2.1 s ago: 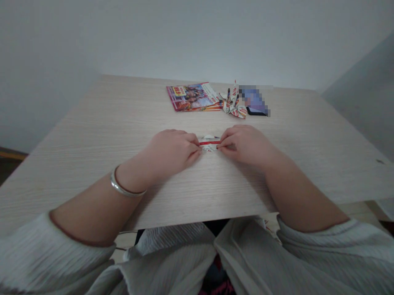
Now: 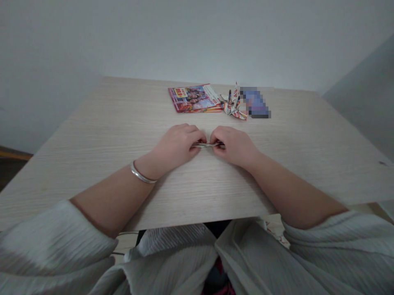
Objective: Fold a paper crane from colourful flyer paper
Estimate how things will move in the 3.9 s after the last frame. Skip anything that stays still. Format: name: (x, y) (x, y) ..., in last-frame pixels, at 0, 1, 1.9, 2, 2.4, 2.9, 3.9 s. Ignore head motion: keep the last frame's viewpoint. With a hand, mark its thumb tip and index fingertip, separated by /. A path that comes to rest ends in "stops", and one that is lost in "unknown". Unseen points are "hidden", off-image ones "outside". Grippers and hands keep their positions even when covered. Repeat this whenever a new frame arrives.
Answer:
left hand: (199, 145)/(202, 143) (201, 149)/(200, 153) (204, 150)/(201, 149) (205, 149)/(202, 149) (202, 145)/(201, 149) (203, 143)/(198, 149) (203, 144)/(198, 145)

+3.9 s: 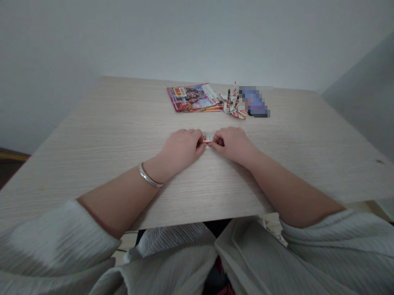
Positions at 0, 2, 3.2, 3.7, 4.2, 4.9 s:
right hand: (209, 143)/(215, 146) (220, 139)/(215, 141) (227, 141)/(213, 140) (218, 143)/(214, 144) (216, 148)/(209, 144) (211, 146)/(209, 148)

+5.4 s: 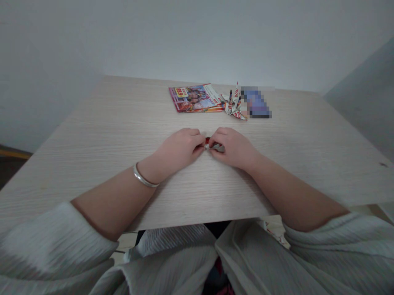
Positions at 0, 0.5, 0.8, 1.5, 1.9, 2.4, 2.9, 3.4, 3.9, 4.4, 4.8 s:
left hand: (203, 147)/(201, 148) (202, 145)/(201, 149) (204, 145)/(200, 147) (203, 144)/(197, 147) (203, 145)/(198, 146) (202, 143)/(199, 141) (200, 142)/(200, 141) (202, 147)/(203, 148) (200, 151)/(196, 154) (198, 151)/(191, 156) (198, 150)/(188, 156)
right hand: (212, 148)/(210, 148) (212, 146)/(212, 148) (212, 146)/(215, 149) (210, 144)/(215, 148) (211, 144)/(215, 147) (211, 143)/(215, 147) (210, 143)/(216, 146) (211, 143)/(215, 145) (214, 144)/(214, 144) (216, 143)/(214, 143) (219, 143)/(215, 143)

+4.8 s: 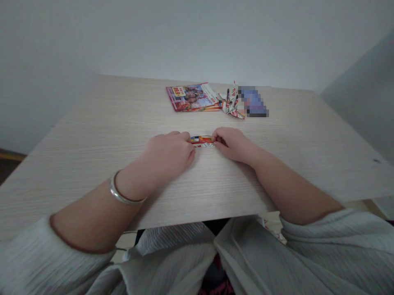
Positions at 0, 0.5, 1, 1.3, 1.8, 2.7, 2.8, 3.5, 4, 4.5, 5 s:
left hand: (195, 151)/(185, 157) (197, 146)/(195, 145) (197, 145)/(198, 145) (199, 145)/(204, 142) (199, 144)/(202, 145) (199, 142)/(201, 141) (199, 142)/(200, 142) (199, 147)/(200, 146) (199, 145)/(198, 147) (197, 143)/(197, 146) (195, 143)/(195, 145)
right hand: (216, 143)/(213, 144) (214, 146)/(214, 146) (210, 147)/(206, 147) (209, 146)/(206, 147) (209, 142)/(206, 144) (209, 139)/(206, 139) (210, 139)/(207, 140) (209, 147)/(208, 146) (211, 147)/(210, 147) (212, 145)/(211, 146) (226, 142)/(224, 143)

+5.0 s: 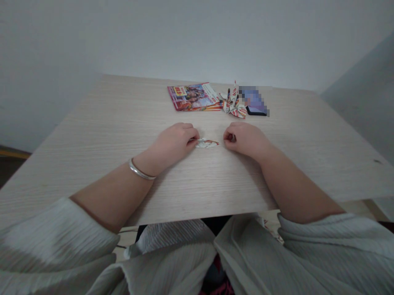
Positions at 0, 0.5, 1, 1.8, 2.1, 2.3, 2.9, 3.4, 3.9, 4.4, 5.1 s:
left hand: (196, 141)/(196, 143) (200, 141)/(200, 143) (188, 140)/(188, 144) (195, 142)/(195, 145) (197, 143)/(200, 142) (204, 149)/(205, 140) (200, 142)/(201, 141) (200, 141)/(199, 141) (201, 144)/(201, 145) (200, 143)/(200, 146) (201, 144)/(205, 145)
right hand: (226, 140)/(224, 142) (210, 142)/(210, 143) (218, 140)/(216, 140) (211, 142)/(210, 143) (213, 140)/(212, 141) (212, 139)/(212, 140) (209, 138)/(210, 141) (209, 139)/(208, 140) (208, 142)/(207, 143) (209, 146)/(210, 145) (214, 142)/(212, 144)

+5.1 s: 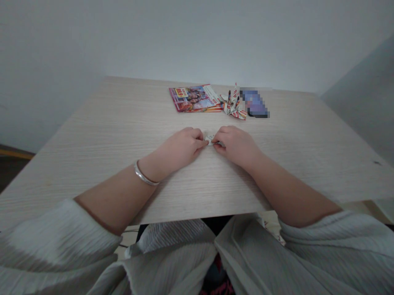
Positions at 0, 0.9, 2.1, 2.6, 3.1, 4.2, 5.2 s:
left hand: (203, 146)/(206, 147) (197, 140)/(202, 140) (202, 145)/(201, 147) (206, 148)/(209, 145) (208, 154)/(212, 148) (208, 155)/(216, 144) (203, 148)/(208, 145)
right hand: (215, 144)/(214, 145) (214, 140)/(210, 138) (215, 146)/(214, 146) (218, 140)/(218, 140) (221, 138)/(220, 137) (226, 137)/(217, 134) (217, 143)/(209, 140)

